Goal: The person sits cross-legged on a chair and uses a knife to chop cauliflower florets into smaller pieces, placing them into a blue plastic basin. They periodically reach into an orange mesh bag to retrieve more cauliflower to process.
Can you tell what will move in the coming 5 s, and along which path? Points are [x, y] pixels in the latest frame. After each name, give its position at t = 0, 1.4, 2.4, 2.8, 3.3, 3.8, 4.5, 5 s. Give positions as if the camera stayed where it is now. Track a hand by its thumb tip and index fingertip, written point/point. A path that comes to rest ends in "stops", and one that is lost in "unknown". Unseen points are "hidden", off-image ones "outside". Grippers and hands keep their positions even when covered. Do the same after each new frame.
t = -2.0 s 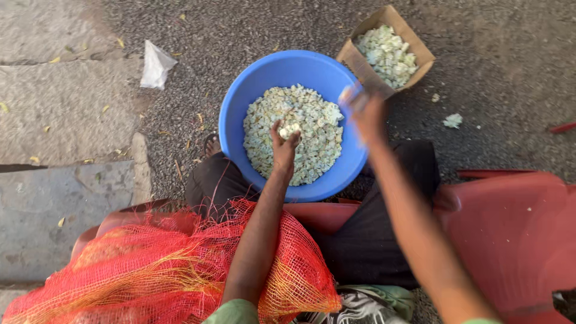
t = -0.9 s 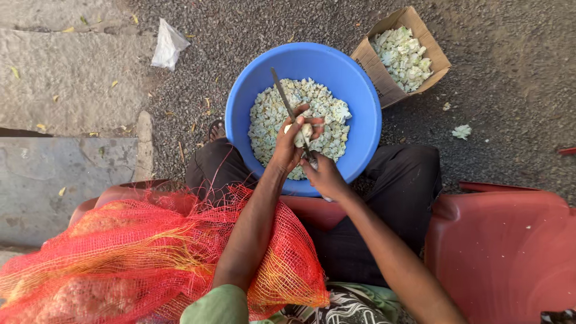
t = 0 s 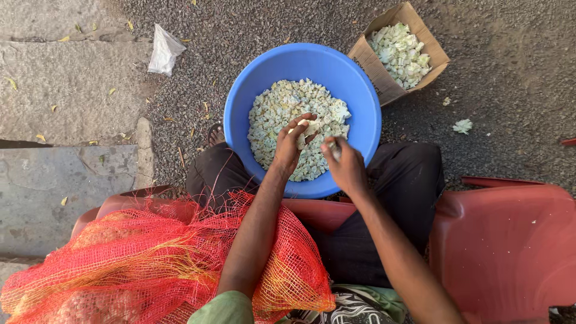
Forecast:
long knife with pale handle: [331, 144] [335, 96] [310, 134] [306, 137] [301, 140] [323, 138] [323, 101] [350, 113]
cauliflower floret: hidden hidden hidden hidden hidden hidden [320, 124] [295, 128]
left hand: [305, 124]/[311, 115] [310, 120]/[318, 113] [296, 117]/[300, 108] [284, 116]/[298, 106] [299, 116]/[307, 104] [274, 123]/[266, 122] [290, 128]/[292, 125] [289, 123]/[298, 115]
right hand: [322, 145]/[325, 143] [318, 130]/[322, 124] [310, 157]/[308, 163] [306, 163]/[311, 166] [300, 168]/[303, 173] [316, 142]/[317, 136] [318, 130]/[323, 127] [336, 148]/[333, 148]

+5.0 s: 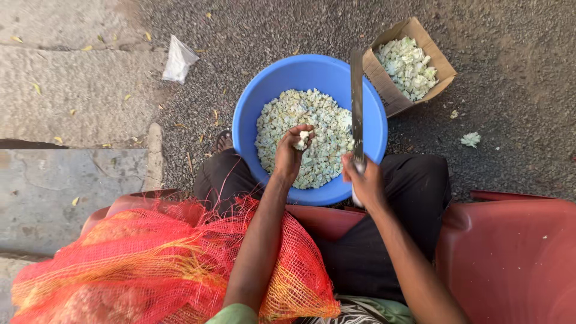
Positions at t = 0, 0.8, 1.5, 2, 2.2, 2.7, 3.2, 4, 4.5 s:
long knife with pale handle: [357, 126] [297, 157] [325, 119] [348, 161] [318, 163] [312, 166] [299, 136] [314, 138] [351, 111]
cauliflower floret: [303, 139] [298, 152] [309, 138] [305, 138] [307, 140] [309, 142] hidden hidden hidden
left hand: [297, 134]/[306, 126] [288, 128]/[305, 130] [303, 134]/[308, 128] [289, 127]/[308, 126] [287, 125]/[313, 126] [306, 128]/[314, 130] [297, 136]/[297, 124] [284, 138]/[285, 137] [311, 138]/[314, 135]
right hand: [343, 160]/[340, 160] [304, 188]/[310, 192] [318, 152]/[321, 145] [335, 155]/[337, 160] [311, 167]/[320, 167] [307, 169]/[314, 170] [306, 162]/[303, 170] [305, 140]/[311, 136] [324, 149]/[329, 141]

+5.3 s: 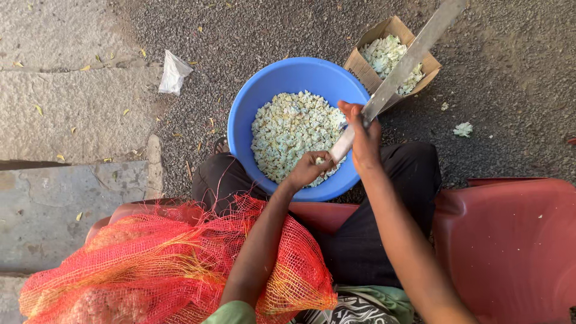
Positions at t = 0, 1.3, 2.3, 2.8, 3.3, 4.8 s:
long knife with pale handle: [389, 88] [339, 135] [308, 130] [320, 134] [361, 137] [313, 155]
cauliflower floret: [320, 160] [301, 137] [297, 136] [315, 136] [299, 140] [299, 134]
left hand: [334, 162]/[334, 166] [298, 132]/[297, 128] [268, 128]/[297, 123] [305, 132]/[313, 124] [296, 130]/[300, 128] [280, 127]/[303, 122]
right hand: [356, 108]/[351, 107] [331, 157]/[330, 169] [303, 165]/[308, 171] [315, 146]/[316, 151] [351, 136]/[350, 147] [304, 162]/[311, 171]

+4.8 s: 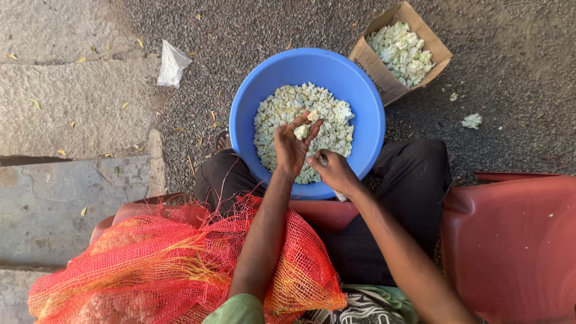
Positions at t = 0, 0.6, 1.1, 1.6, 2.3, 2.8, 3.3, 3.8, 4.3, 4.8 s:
long knife with pale handle: [318, 151] [306, 134] [309, 102] [311, 120] [315, 143] [304, 148] [322, 113] [378, 92] [321, 158] [303, 146]
cauliflower floret: hidden hidden hidden [293, 118] [297, 131] [299, 136] [312, 132] [303, 133] [301, 132] [298, 137]
left hand: [283, 123]/[307, 117] [273, 119]/[288, 117] [272, 127]/[282, 125] [278, 126]/[283, 125] [282, 122]/[294, 121] [299, 127]/[300, 129] [292, 120]/[315, 121] [306, 131]/[305, 126] [278, 121]/[305, 120] [292, 119]/[304, 129]
right hand: [308, 159]/[316, 168] [306, 160]/[311, 167] [308, 122]/[314, 117] [295, 124]/[302, 118] [312, 169]/[316, 179] [305, 173]/[313, 181] [313, 152]/[318, 152] [367, 91]/[371, 91] [310, 158]/[318, 166] [304, 163]/[312, 172]

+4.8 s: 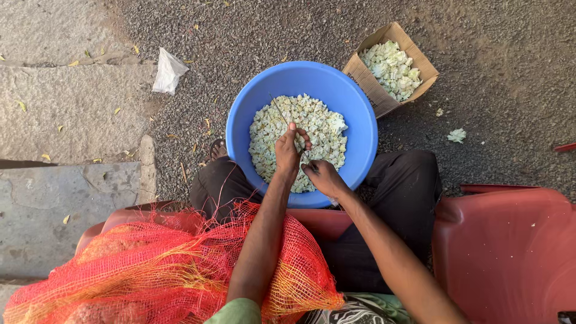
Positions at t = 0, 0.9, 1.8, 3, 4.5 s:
long knife with pale handle: [302, 151] [304, 147] [340, 115] [334, 165] [308, 143]
left hand: [292, 124]/[304, 134] [290, 131]/[302, 121] [288, 132]/[287, 131] [283, 128]/[292, 127] [287, 133]/[314, 131]
right hand: [303, 167]/[311, 177] [304, 167]/[312, 177] [335, 140]/[344, 133] [324, 170]/[323, 153] [321, 166]/[326, 168]

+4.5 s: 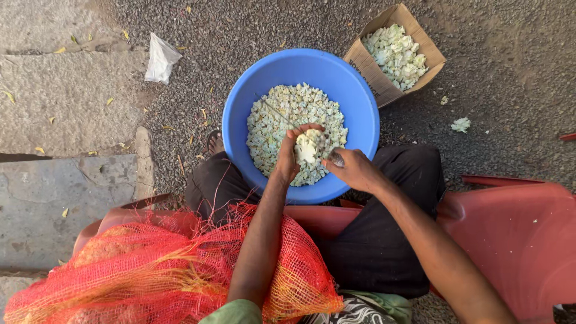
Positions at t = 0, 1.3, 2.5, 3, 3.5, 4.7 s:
long knife with pale handle: [311, 139] [363, 103] [322, 144] [319, 143] [329, 128] [322, 130]
large cauliflower chunk: [309, 146] [319, 147] [311, 150] [309, 150] [308, 148] [319, 161]
left hand: [290, 128]/[317, 126] [322, 137]/[328, 131] [311, 136]/[318, 123] [319, 136]/[321, 130] [298, 129]/[314, 125] [307, 128]/[306, 108]
right hand: [324, 163]/[329, 164] [341, 141]/[341, 134] [328, 163]/[332, 160] [324, 163]/[327, 164] [318, 153]/[319, 149] [323, 161]/[325, 166]

